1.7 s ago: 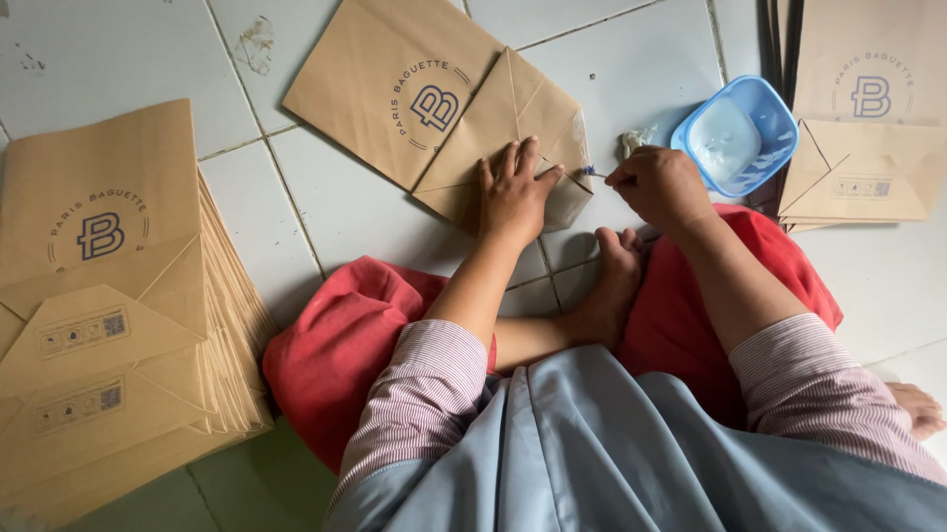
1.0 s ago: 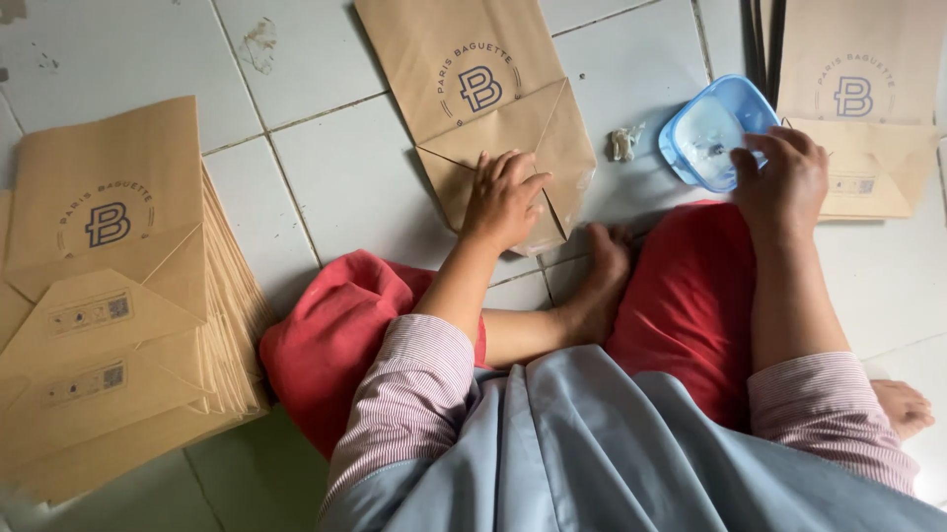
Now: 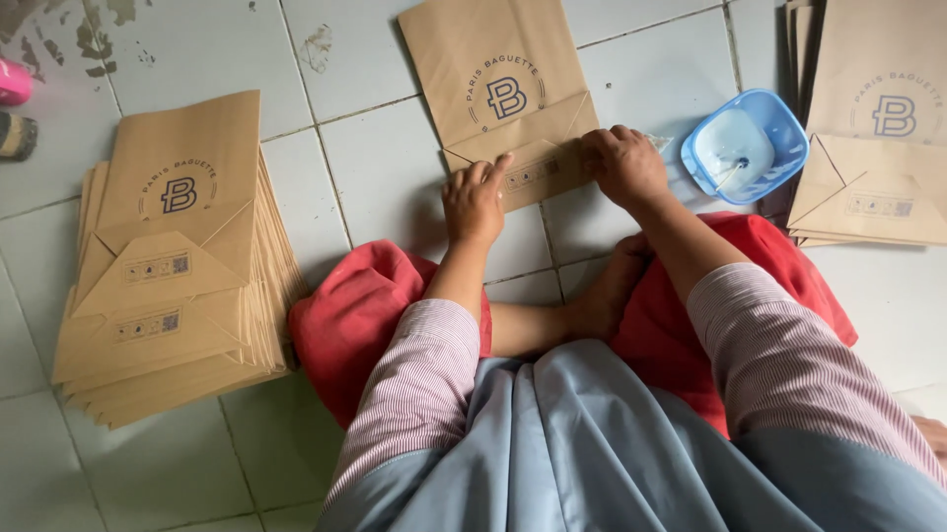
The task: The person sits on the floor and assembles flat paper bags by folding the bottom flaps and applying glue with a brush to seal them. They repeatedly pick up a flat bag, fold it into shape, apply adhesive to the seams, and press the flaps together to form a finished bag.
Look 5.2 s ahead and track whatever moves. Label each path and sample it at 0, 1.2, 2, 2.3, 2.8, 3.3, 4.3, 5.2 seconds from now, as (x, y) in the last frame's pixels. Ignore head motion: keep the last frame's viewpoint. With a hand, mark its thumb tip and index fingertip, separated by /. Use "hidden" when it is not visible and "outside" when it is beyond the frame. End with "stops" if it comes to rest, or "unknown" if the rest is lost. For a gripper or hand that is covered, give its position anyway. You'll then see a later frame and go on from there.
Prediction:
small crumpled white rag: hidden (594, 138) (459, 200) (454, 208) (510, 150) (595, 194) (539, 142) (494, 172)
left hand: (496, 195)/(508, 158) (532, 268)/(515, 218) (517, 256)/(507, 221) (518, 247)/(513, 216) (516, 233)/(519, 204) (536, 240)/(530, 203) (539, 252)/(550, 201) (524, 241)/(542, 214)
right hand: (591, 161)/(591, 144) (593, 142)/(593, 127) (462, 214)/(464, 214) (459, 219)/(458, 220) (510, 148)/(508, 150) (596, 200)/(597, 202) (543, 144)/(542, 136) (493, 173)/(496, 170)

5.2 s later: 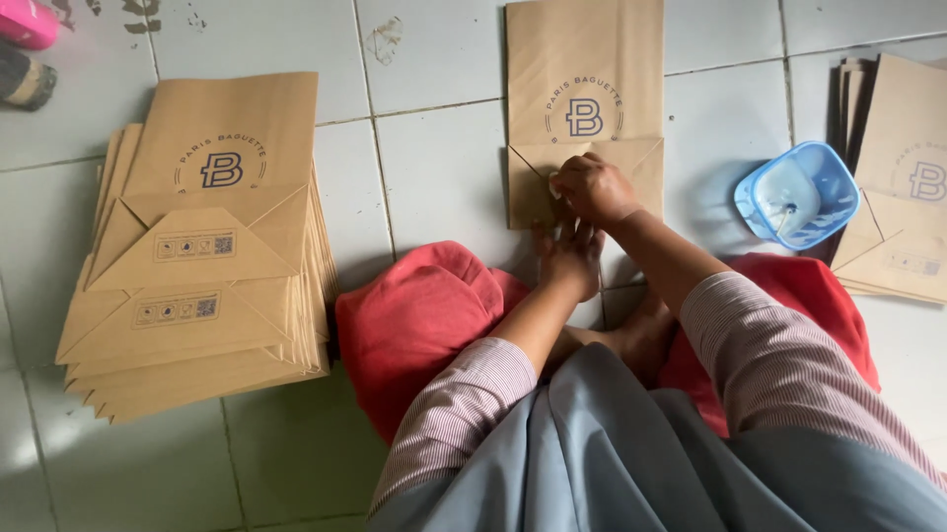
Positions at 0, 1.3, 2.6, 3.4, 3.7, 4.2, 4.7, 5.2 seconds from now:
small crumpled white rag: (556, 186) (503, 150) (526, 170) (548, 178) (504, 220) (577, 147) (612, 163) (634, 200)
right hand: (555, 188)/(558, 185) (501, 149)/(506, 142) (526, 171)/(529, 172) (548, 178)/(548, 177) (512, 223)/(512, 226) (578, 146)/(577, 147) (612, 166)/(617, 167) (637, 198)/(635, 203)

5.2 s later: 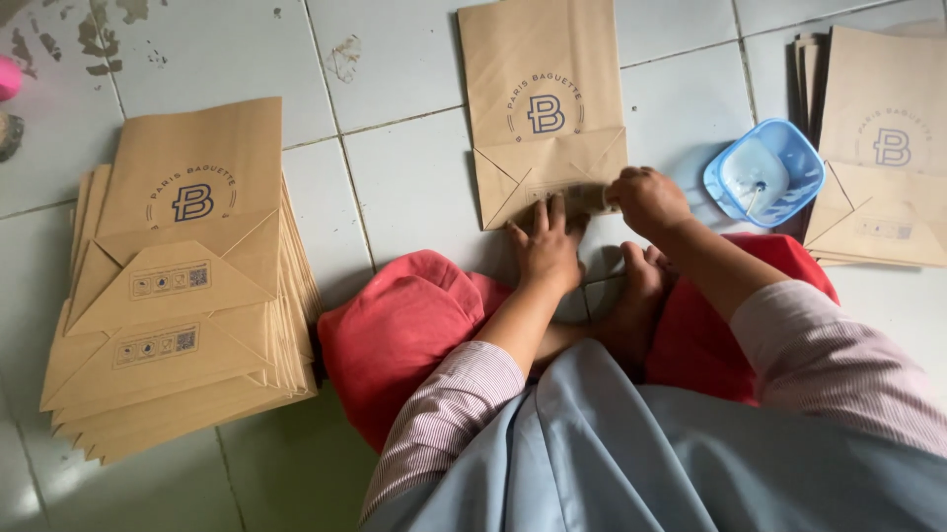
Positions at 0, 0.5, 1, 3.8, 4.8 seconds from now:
brown Paris Baguette paper bag: (545, 111) (538, 111) (544, 108) outside (914, 155)
small crumpled white rag: (608, 198) (580, 176) (644, 146) (632, 181) (632, 181)
left hand: (576, 264)/(584, 222) (571, 262)/(581, 224) (572, 252)/(573, 208) (885, 244)/(827, 100) (784, 158)/(721, 101)
right hand: (613, 196)/(611, 200) (582, 177)/(581, 175) (662, 143)/(672, 128) outside (842, 212)/(868, 210)

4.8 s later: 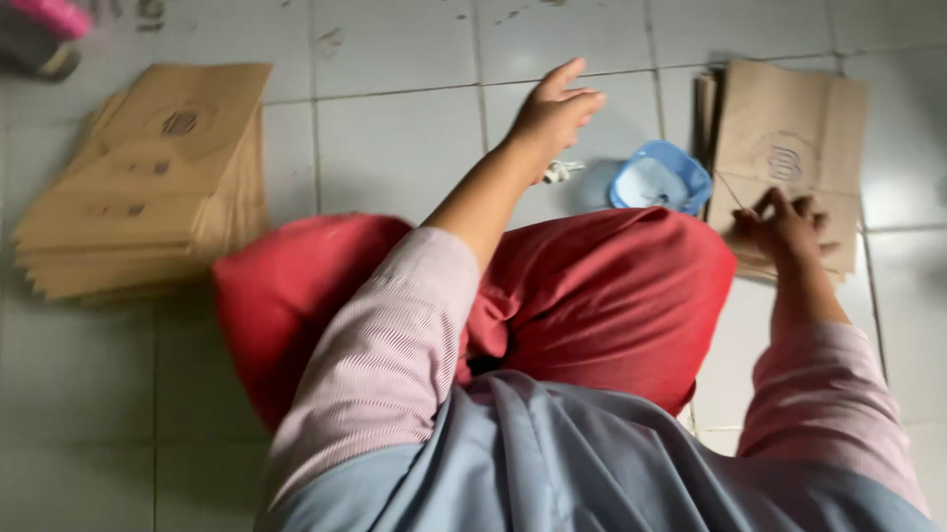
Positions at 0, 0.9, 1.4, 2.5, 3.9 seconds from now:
brown Paris Baguette paper bag: (787, 160) hidden hidden (768, 165) (768, 165)
brown Paris Baguette paper bag: (178, 126) (174, 125) (217, 120) (467, 103) (477, 89)
left hand: (601, 95)/(581, 63) (129, 159)/(82, 138) (119, 161)/(111, 158) (410, 154)/(407, 132) (434, 144)/(452, 101)
right hand: (732, 210)/(759, 214) (222, 143)/(251, 137) (243, 143)/(257, 132) (558, 114)/(569, 103) (530, 95)/(527, 81)

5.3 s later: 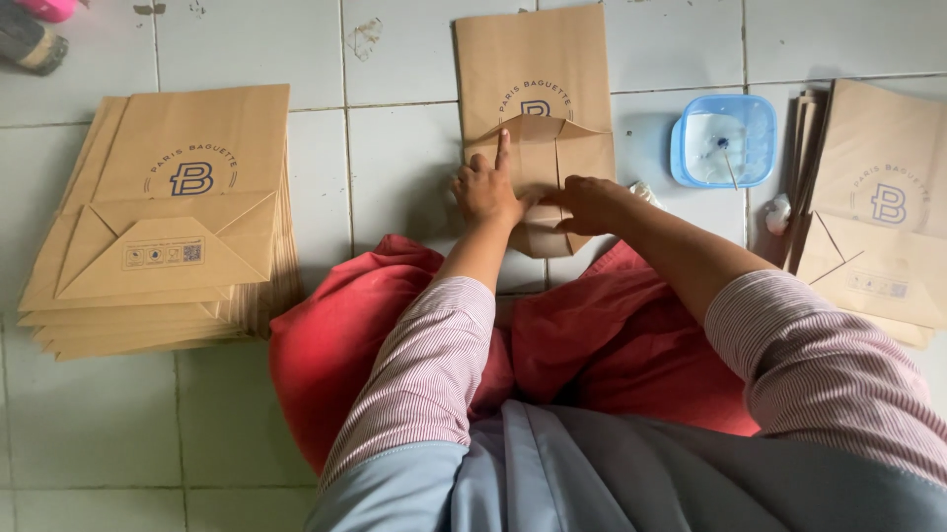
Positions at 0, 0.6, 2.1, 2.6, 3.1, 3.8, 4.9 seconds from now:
brown Paris Baguette paper bag: (536, 121) (535, 128) (539, 132) (546, 129) (555, 123) (558, 116) (562, 123)
thin glue brush with blue tip: (728, 163) (728, 163) (728, 163) (728, 163) (728, 163) (728, 163) (529, 170)
left hand: (537, 200)/(503, 131) (522, 189)/(502, 132) (509, 192)/(481, 161) (505, 190)/(477, 162) (492, 167)/(491, 164) (491, 165)/(494, 178) (496, 161)/(491, 158)
right hand: (554, 227)/(543, 199) (559, 249)/(557, 174) (555, 219)/(551, 172) (555, 226)/(538, 181) (553, 220)/(541, 175) (727, 163)/(785, 162) (550, 170)/(555, 173)

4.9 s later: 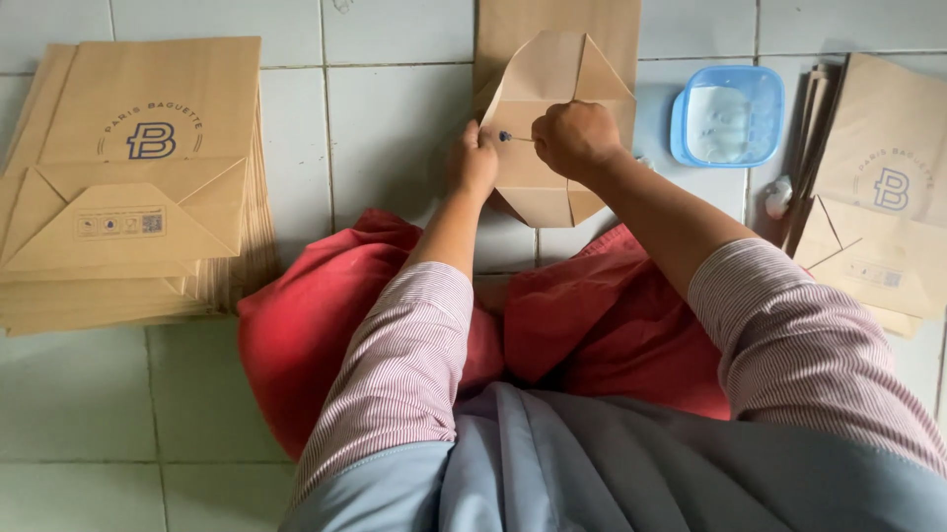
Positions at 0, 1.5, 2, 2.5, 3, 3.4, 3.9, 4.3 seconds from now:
brown Paris Baguette paper bag: (558, 89) (553, 95) (555, 85) (555, 87) (555, 89) (554, 91) (500, 99) (491, 107)
thin glue brush with blue tip: (521, 139) (656, 89) (724, 119) (682, 105) (565, 141) (564, 127) (731, 61) (755, 128)
left hand: (487, 128)/(481, 125) (538, 159)/(514, 120) (514, 180)/(525, 145) (523, 162)/(519, 143) (522, 160)/(521, 149) (516, 154)/(519, 144) (546, 195)/(529, 126) (541, 192)/(520, 132)
right hand: (543, 139)/(549, 143) (684, 92)/(672, 91) (734, 135)/(740, 125) (703, 110)/(711, 109) (584, 141)/(579, 147) (593, 121)/(592, 135) (757, 71)/(766, 71) (767, 138)/(775, 136)

